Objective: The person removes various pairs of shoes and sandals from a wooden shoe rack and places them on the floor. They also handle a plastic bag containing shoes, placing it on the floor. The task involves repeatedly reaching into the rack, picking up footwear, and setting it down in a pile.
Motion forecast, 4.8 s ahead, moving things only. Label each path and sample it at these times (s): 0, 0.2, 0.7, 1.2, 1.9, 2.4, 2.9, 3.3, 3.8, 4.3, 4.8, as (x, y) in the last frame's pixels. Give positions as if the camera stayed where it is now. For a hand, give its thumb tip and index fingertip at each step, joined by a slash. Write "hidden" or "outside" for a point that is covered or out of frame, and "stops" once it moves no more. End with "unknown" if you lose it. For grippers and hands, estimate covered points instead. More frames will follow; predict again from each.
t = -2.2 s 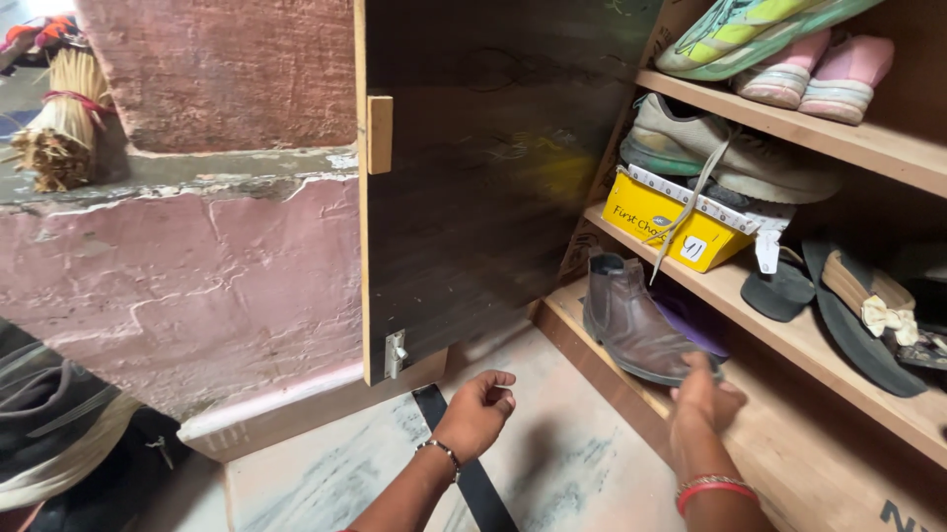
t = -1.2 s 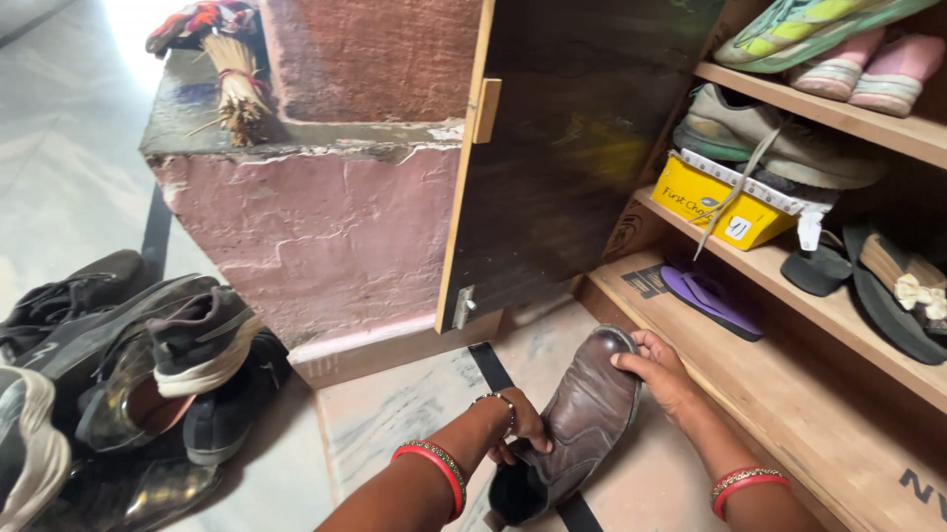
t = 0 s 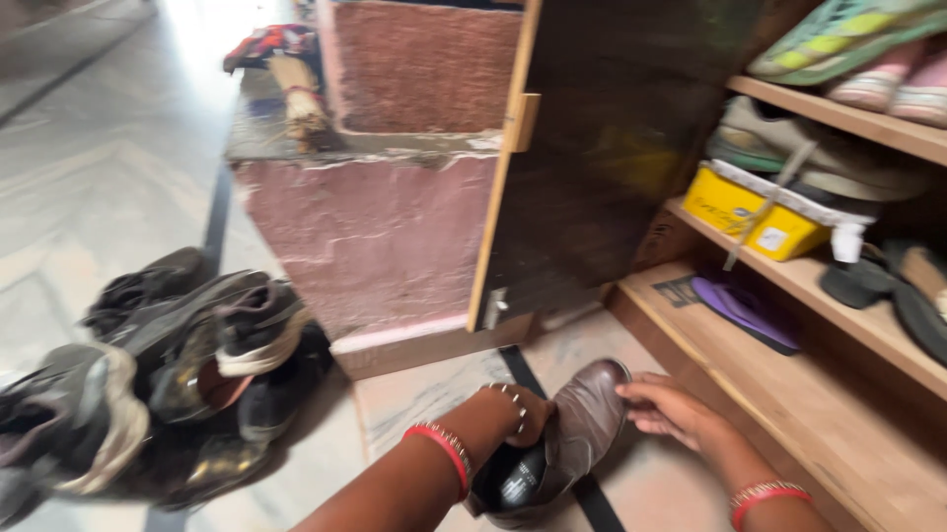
brown leather ankle boot: (562, 443) (521, 441) (289, 384) outside hidden outside outside outside outside outside hidden
dark grey sneaker with white sole: (81, 414) (81, 414) (81, 414) (81, 414) (81, 414) (81, 414) (81, 414) (78, 391) (25, 412) (59, 400) (59, 400)
left hand: (521, 437)/(551, 383) (502, 390)/(527, 336) (305, 315)/(307, 254) (67, 294)/(43, 241) outside outside outside (207, 438)/(202, 401) (124, 456)/(114, 424) (209, 421)/(193, 402) (330, 395)/(315, 387)
right hand: (622, 389)/(623, 382) (597, 396)/(599, 395) (448, 364)/(442, 357) (309, 394)/(313, 380) (231, 431)/(243, 417) (238, 441)/(251, 428) (259, 430)/(273, 416) (301, 411)/(329, 391) (274, 430)/(307, 389) (305, 445)/(316, 398) (409, 446)/(413, 410)

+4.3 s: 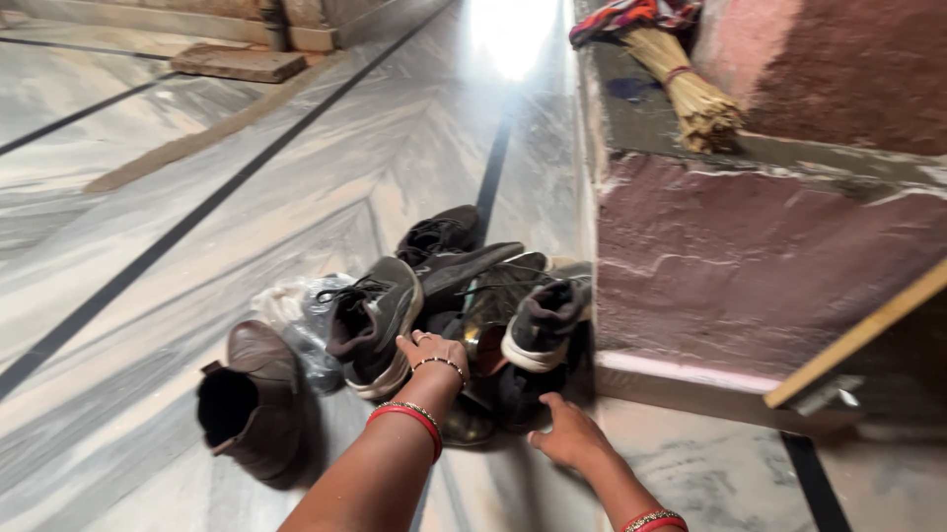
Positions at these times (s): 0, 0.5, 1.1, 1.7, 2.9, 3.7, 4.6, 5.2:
left hand: (455, 380)/(444, 355) (563, 401)/(546, 384) outside/(827, 519) outside outside outside outside outside
right hand: (531, 442)/(546, 396) (635, 495)/(641, 453) outside outside unknown

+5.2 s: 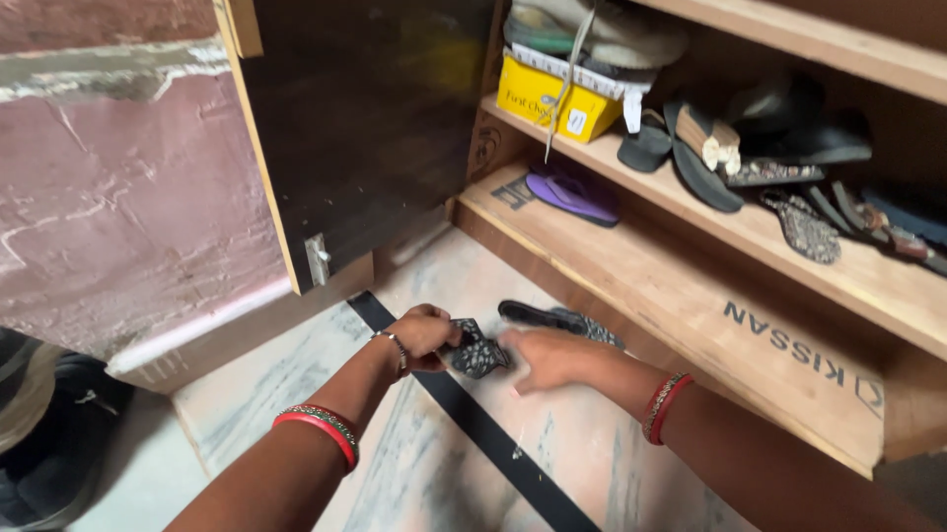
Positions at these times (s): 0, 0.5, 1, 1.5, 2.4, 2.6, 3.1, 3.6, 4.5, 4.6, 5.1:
black floral-patterned flat sandal: (473, 350) (469, 406) (476, 394) (411, 412) (411, 412) (411, 412) (411, 412) (411, 412) hidden hidden hidden
blue flip-flop: (918, 200) (918, 200) outside (536, 430) (462, 381) (443, 374) (361, 359) (205, 500) outside outside hidden
left hand: (455, 338)/(451, 322) (484, 395)/(466, 396) (503, 417)/(492, 416) (480, 406)/(462, 380) (450, 339)/(440, 345) (433, 329)/(424, 338) (358, 317)/(359, 331) (295, 362)/(289, 352) (178, 417)/(168, 406) (140, 428)/(123, 414) outside
right hand: (518, 395)/(505, 342) (645, 512)/(619, 495) outside/(651, 522) (559, 409)/(549, 398) (487, 373)/(487, 361) (473, 376)/(485, 352) (428, 413)/(433, 383) (361, 469)/(355, 435) outside outside outside

